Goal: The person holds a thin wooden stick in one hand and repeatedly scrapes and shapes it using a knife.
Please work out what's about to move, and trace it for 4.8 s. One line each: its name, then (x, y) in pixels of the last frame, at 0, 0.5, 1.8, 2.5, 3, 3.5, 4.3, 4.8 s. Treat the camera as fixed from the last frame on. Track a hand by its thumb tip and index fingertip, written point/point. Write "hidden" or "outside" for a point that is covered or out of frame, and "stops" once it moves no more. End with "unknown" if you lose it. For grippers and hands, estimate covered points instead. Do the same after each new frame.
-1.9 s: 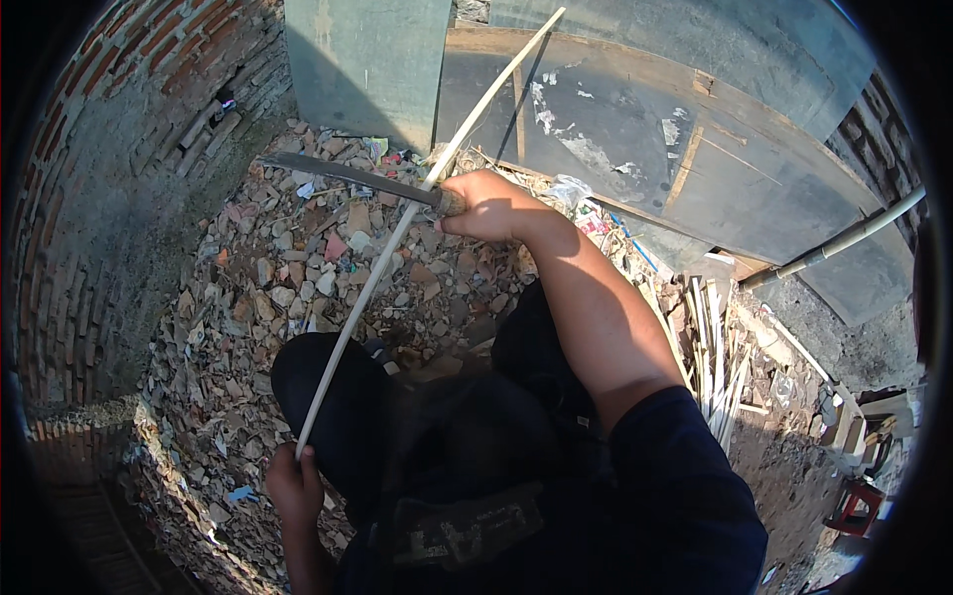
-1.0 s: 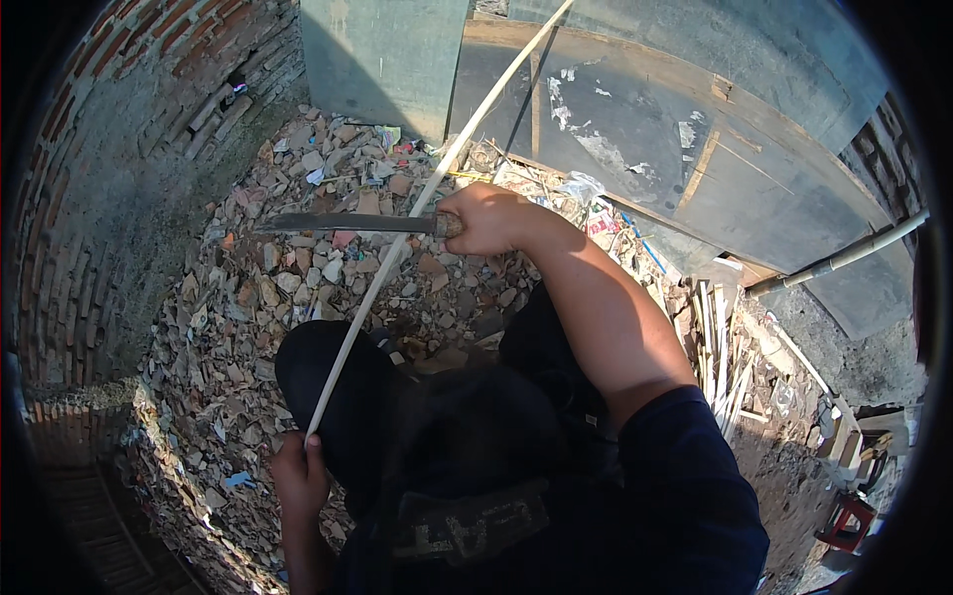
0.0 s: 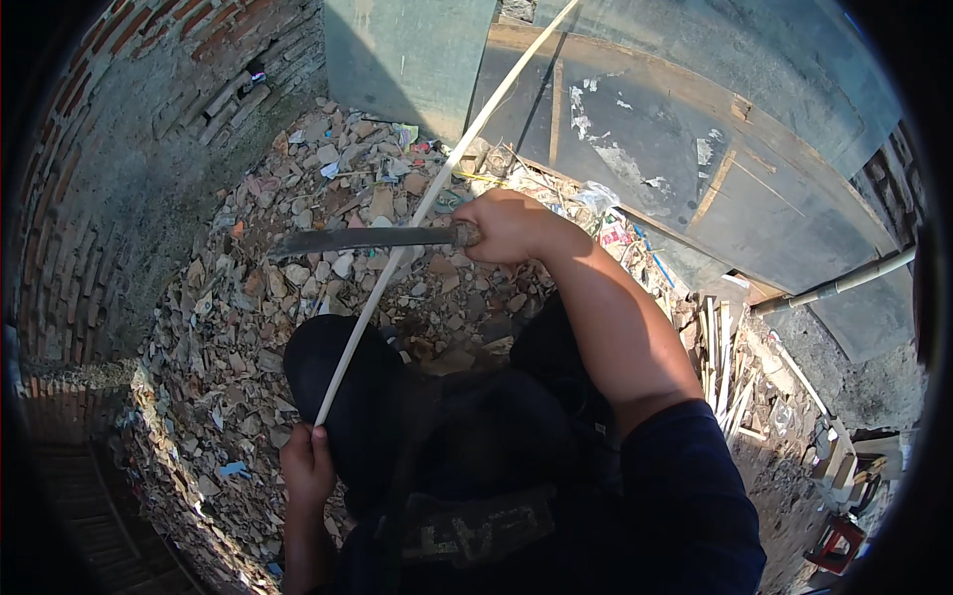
long knife with wooden handle: (380, 237) (413, 193) (472, 125) (380, 243) (449, 136) (450, 141) (411, 171) (412, 197)
left hand: (318, 426)/(319, 439) (321, 419)/(320, 434) (300, 442)/(305, 459) (303, 443)/(308, 465) (308, 437)/(314, 455) stops
right hand: (471, 258)/(465, 239) (485, 227)/(482, 212) (510, 193)/(510, 182) (478, 249)/(468, 239) (491, 205)/(487, 191) (496, 210)/(496, 203) (484, 228)/(480, 211) (488, 230)/(481, 214)

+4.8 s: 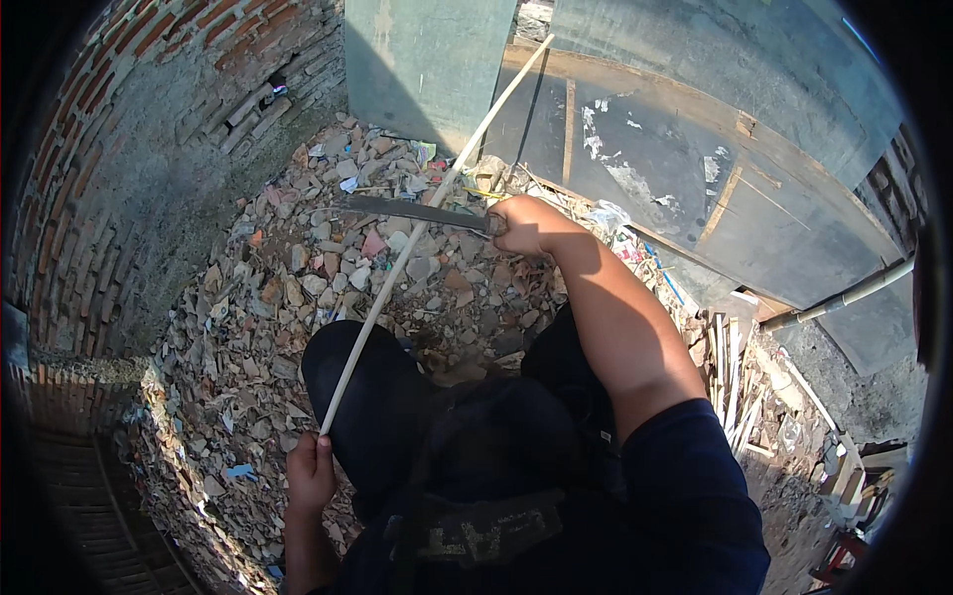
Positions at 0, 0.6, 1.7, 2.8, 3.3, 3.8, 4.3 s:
thin bamboo stick: (415, 237) (444, 235) (428, 242) (429, 235) (431, 252) (407, 256) (424, 246)
long knife with wooden handle: (426, 213) (480, 154) (409, 226) (481, 149) (508, 150) (404, 246) (452, 174)
left hand: (323, 437)/(323, 453) (322, 431)/(319, 447) (315, 440)/(313, 440) (309, 439)/(312, 460) (290, 458)/(298, 476) (296, 457)/(305, 479) (299, 454)/(306, 472)
right hand: (499, 246)/(491, 230) (513, 218)/(511, 203) (489, 259)/(483, 241) (516, 218)/(517, 208) (529, 212)/(530, 204) (487, 272)/(478, 258) (509, 231)/(505, 221)

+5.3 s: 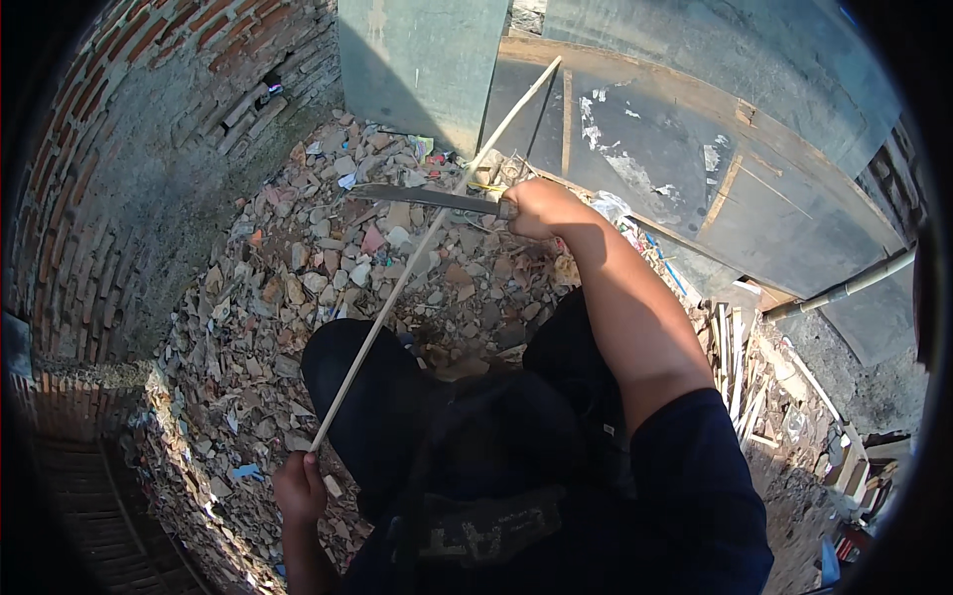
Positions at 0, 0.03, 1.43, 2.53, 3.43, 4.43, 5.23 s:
thin bamboo stick: (421, 250) (420, 250) (426, 220) (416, 242) (429, 236) (427, 229) (389, 223)
long knife with wooden handle: (436, 198) (436, 199) (453, 107) (409, 228) (456, 166) (381, 266) (390, 205)
left hand: (306, 452)/(310, 464) (306, 452)/(309, 464) (297, 454)/(297, 458) (330, 427)/(328, 444) (327, 426)/(324, 444) stops
right hand: (516, 225)/(509, 210) (513, 227)/(506, 213) (454, 196)/(450, 187) (484, 253)/(479, 247) (509, 216)/(506, 207) (477, 254)/(473, 237) (478, 227)/(474, 210)

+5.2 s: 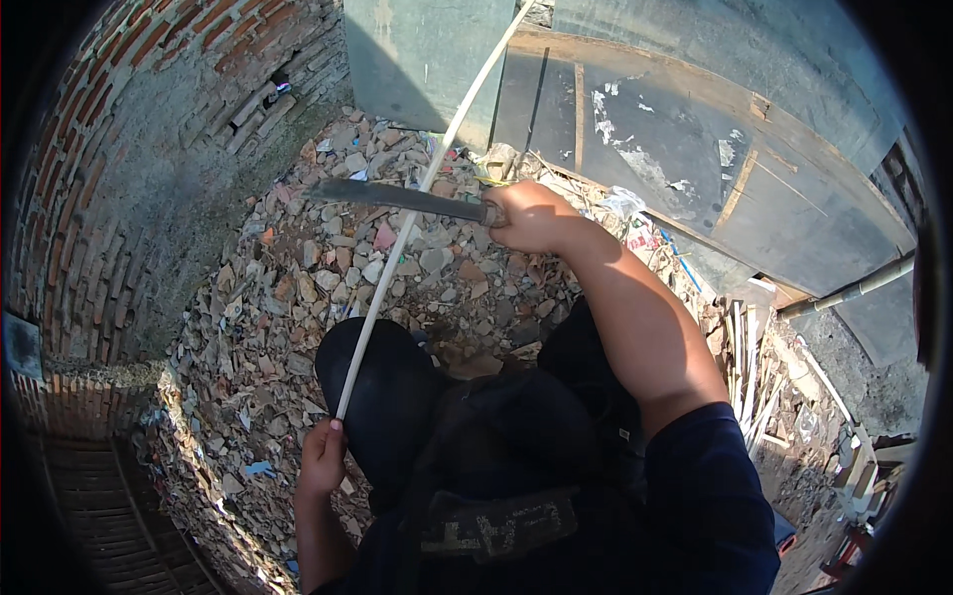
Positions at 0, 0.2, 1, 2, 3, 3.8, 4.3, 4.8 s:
thin bamboo stick: (411, 217) (437, 214) (466, 198) (427, 225) (430, 226) (435, 223) (456, 241) (462, 232)
long knife with wooden handle: (412, 199) (487, 132) (418, 221) (439, 204) (408, 238) (413, 221) (487, 165) (489, 152)
left hand: (335, 420)/(342, 445) (335, 418)/(339, 442) (364, 388)/(356, 381) (343, 437)/(347, 442) (343, 430)/(344, 442) (343, 426)/(341, 438) (342, 427)/(338, 434) (340, 429)/(334, 431)
right hand: (502, 224)/(498, 207) (520, 207)/(517, 196) (505, 245)/(505, 216) (517, 235)/(510, 219) (501, 260)/(496, 243) (502, 251)/(492, 238) (532, 216)/(524, 201) (532, 208)/(532, 201)

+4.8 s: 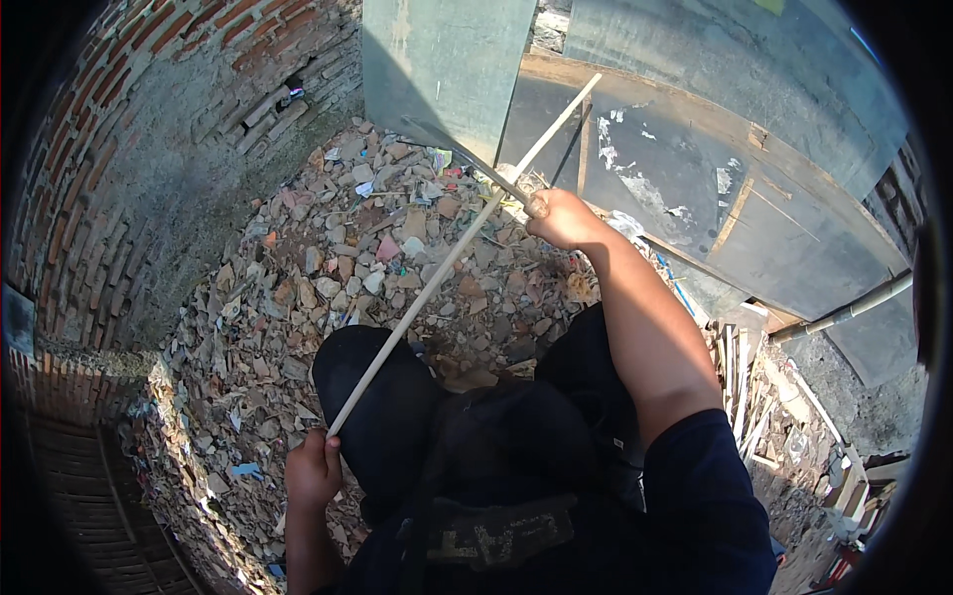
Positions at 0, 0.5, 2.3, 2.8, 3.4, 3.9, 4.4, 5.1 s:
thin bamboo stick: (459, 247) (474, 230) (458, 263) (461, 269) (453, 266) (453, 274) stops
long knife with wooden handle: (487, 170) (573, 104) (520, 121) (521, 124) (507, 123) (508, 125) (508, 125) (461, 161)
right hand: (527, 225)/(527, 218) (551, 181)/(554, 180) (505, 211)/(509, 210) (511, 213)/(511, 213) (506, 213)/(506, 210) (509, 220)/(508, 214) (508, 217)/(508, 212) (492, 238)/(492, 229)

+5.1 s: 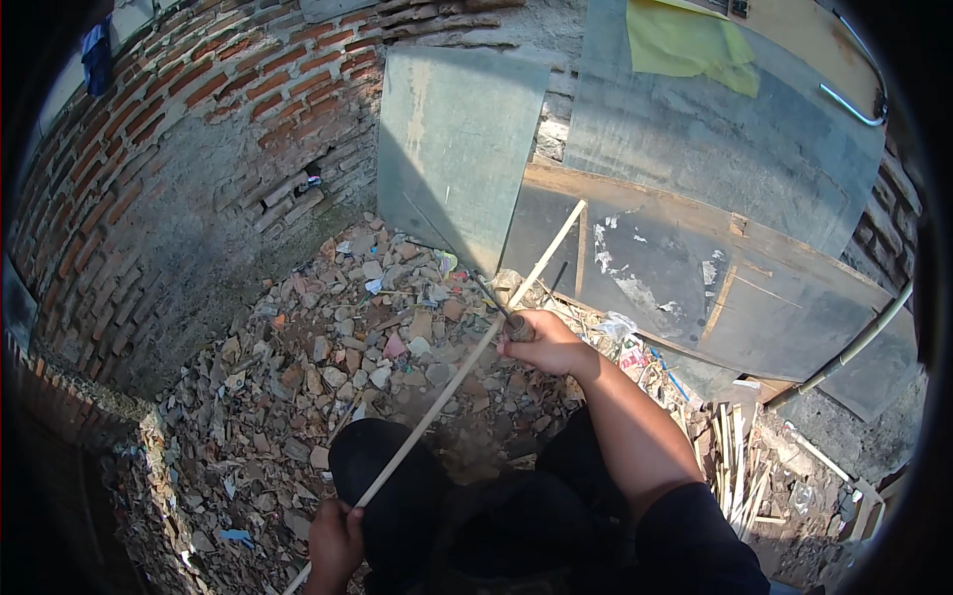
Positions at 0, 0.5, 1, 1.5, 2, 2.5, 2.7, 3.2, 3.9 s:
thin bamboo stick: (457, 379) (445, 385) (430, 403) (430, 398) (446, 401) (445, 400) (440, 390) (427, 388) (437, 401)
long knife with wooden handle: (476, 278) (468, 322) (429, 371) (461, 321) (518, 290) (496, 300) (449, 343) (490, 294) (431, 366)
left hand: (357, 513)/(344, 512) (358, 505)/(349, 505) (355, 500)/(348, 503) (358, 499)/(349, 502) (356, 495)/(348, 498) stops
right hand: (501, 347)/(501, 339) (516, 371)/(512, 357) (500, 394)/(496, 374) (525, 364)/(513, 348) (546, 339)/(542, 324) (536, 349)/(532, 335) (519, 369)/(513, 358) (521, 351)/(518, 341) (513, 379)/(506, 366)

